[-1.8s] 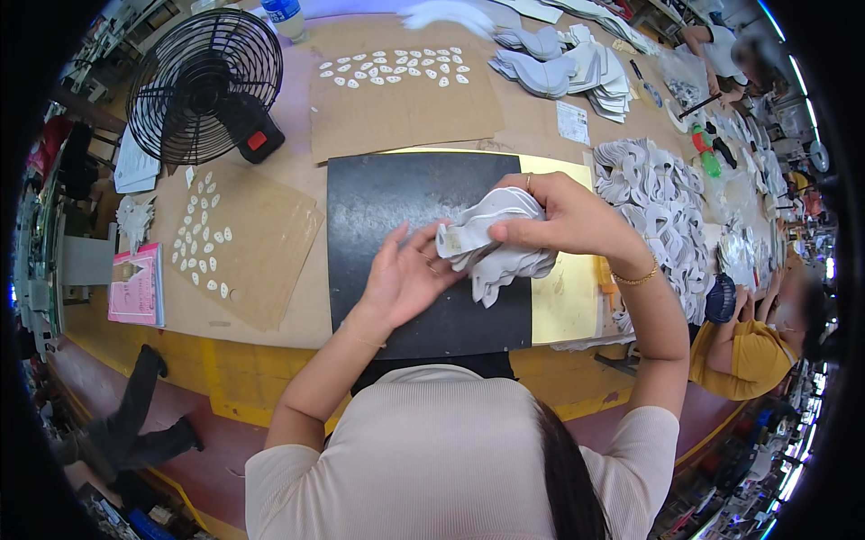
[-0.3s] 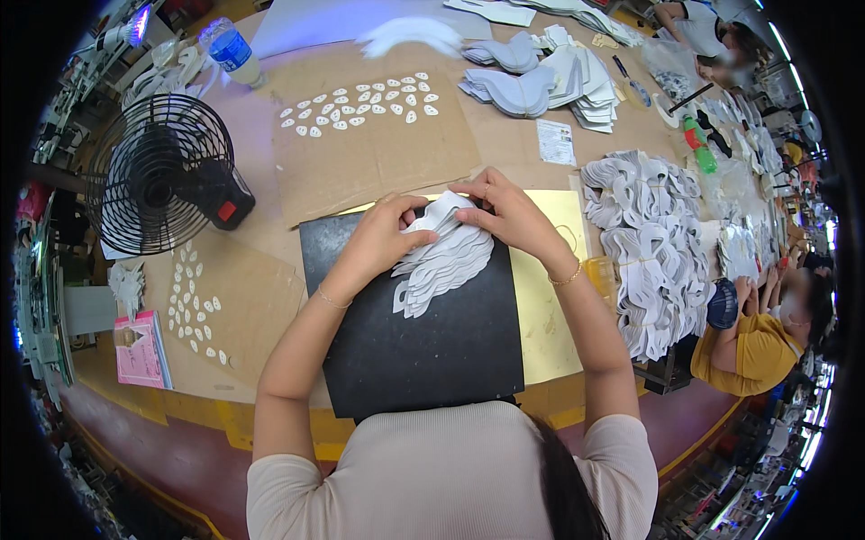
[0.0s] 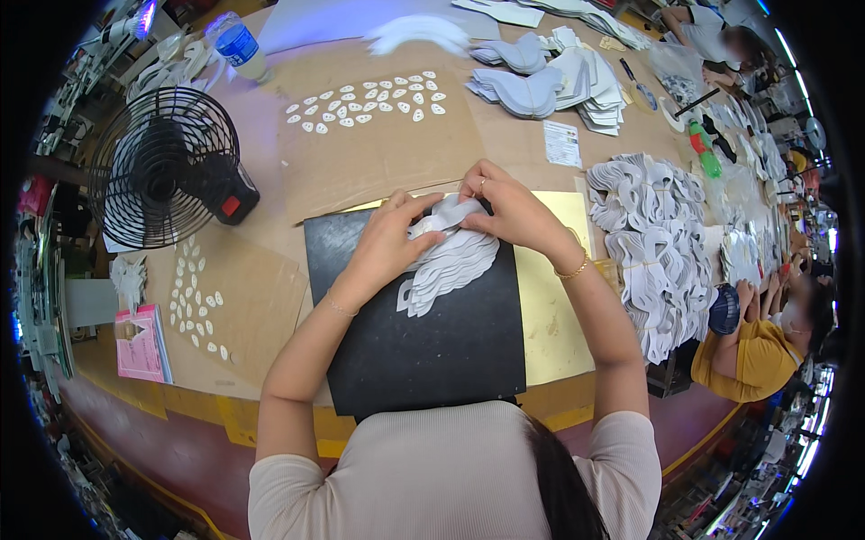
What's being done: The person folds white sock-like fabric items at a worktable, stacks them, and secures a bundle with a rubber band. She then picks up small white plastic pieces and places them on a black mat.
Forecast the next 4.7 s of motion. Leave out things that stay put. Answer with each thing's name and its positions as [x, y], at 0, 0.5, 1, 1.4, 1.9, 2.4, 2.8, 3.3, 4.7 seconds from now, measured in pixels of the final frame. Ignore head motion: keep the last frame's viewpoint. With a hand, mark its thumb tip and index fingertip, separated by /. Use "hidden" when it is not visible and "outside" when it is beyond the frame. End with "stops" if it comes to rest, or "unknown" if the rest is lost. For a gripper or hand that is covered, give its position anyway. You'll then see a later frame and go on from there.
stack of white fabric cutouts: [453, 256] [438, 255] [438, 255] [438, 255] [438, 255] [438, 255] [457, 261] [473, 268] [468, 237]
single U-shaped white fabric cutout: [453, 213] [473, 295] [468, 353] [465, 328] [414, 338] [443, 213] hidden hidden hidden
left hand: [440, 240]/[436, 209] [438, 322]/[435, 308] [442, 348]/[471, 333] [446, 346]/[441, 334] [415, 354]/[425, 335] [394, 243]/[388, 259] [442, 255]/[433, 208] [450, 293]/[466, 247] [405, 258]/[395, 228]
right hand: [467, 223]/[466, 206] [498, 289]/[489, 280] [498, 362]/[488, 364] [466, 338]/[473, 308] [434, 345]/[415, 327] [463, 203]/[459, 191] [448, 210]/[441, 200] [476, 247]/[474, 224] [482, 188]/[475, 173]

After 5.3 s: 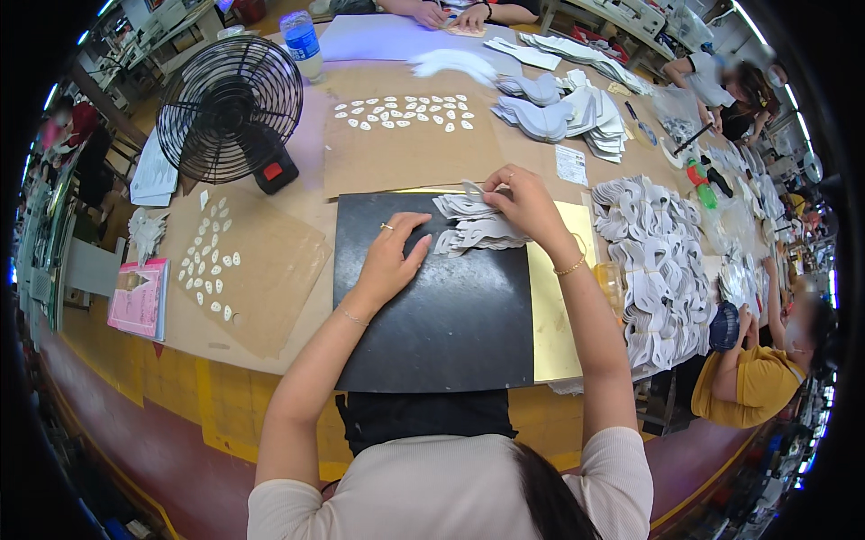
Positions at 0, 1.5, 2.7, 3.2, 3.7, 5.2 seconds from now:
single U-shaped white fabric cutout: [476, 193] [437, 274] [409, 275] [410, 273] [405, 315] [418, 310]
small white oval plastic piece: hidden [241, 262] hidden hidden [395, 277] hidden
left hand: [428, 240]/[426, 218] [238, 273]/[238, 259] [232, 268]/[230, 260] [222, 253]/[220, 248] [381, 273]/[379, 271] [404, 300]/[408, 267]
right hand: [489, 197]/[489, 189] [435, 272]/[436, 273] [410, 272]/[408, 268] [410, 270]/[409, 267] [416, 318]/[413, 310] [431, 328]/[430, 313]

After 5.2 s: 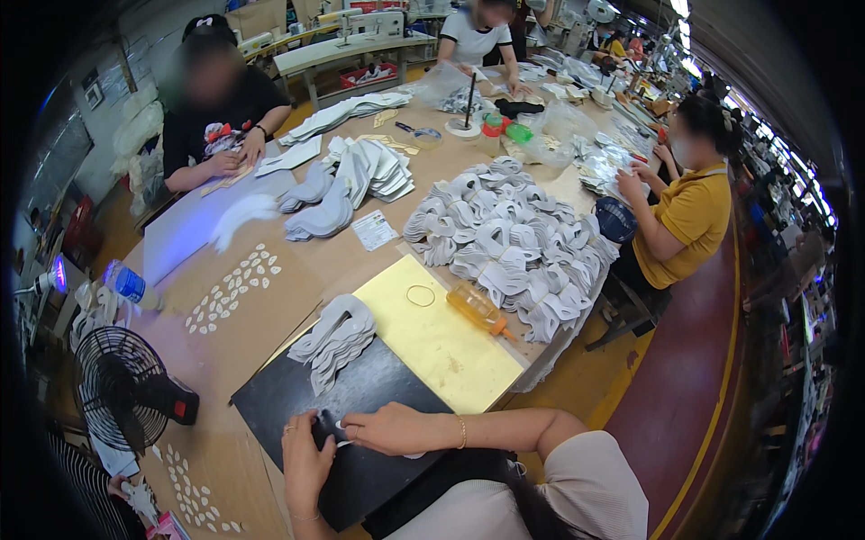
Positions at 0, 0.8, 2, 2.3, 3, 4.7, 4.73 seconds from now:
single U-shaped white fabric cutout: [345, 437] [374, 402] [369, 408] [363, 417] [373, 412] [364, 414] [363, 414]
left hand: [329, 438]/[313, 413] [355, 434]/[335, 413] [339, 431]/[336, 417] [340, 426]/[340, 418] [361, 429]/[355, 426] [348, 438]/[340, 439] [348, 437]/[340, 439]
right hand: [364, 443]/[356, 433] [374, 403]/[371, 402] [367, 406]/[368, 407] [368, 415]/[365, 409] [374, 411]/[372, 405] [361, 421]/[359, 413] [361, 421]/[359, 413]

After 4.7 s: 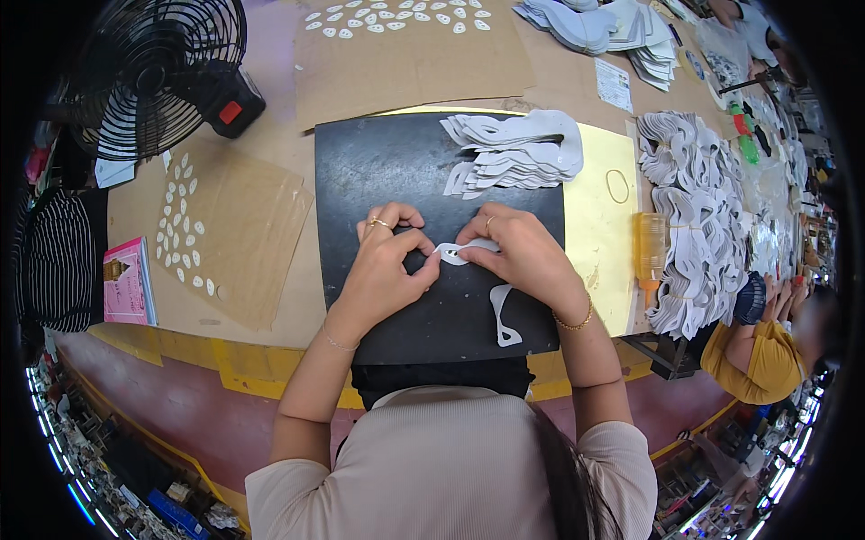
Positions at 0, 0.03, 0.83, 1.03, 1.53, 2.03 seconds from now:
left hand: [433, 259]/[424, 255] [433, 258]/[424, 254] [430, 253]/[419, 244] [431, 290]/[428, 279] [447, 304]/[451, 289] [456, 308]/[462, 288]

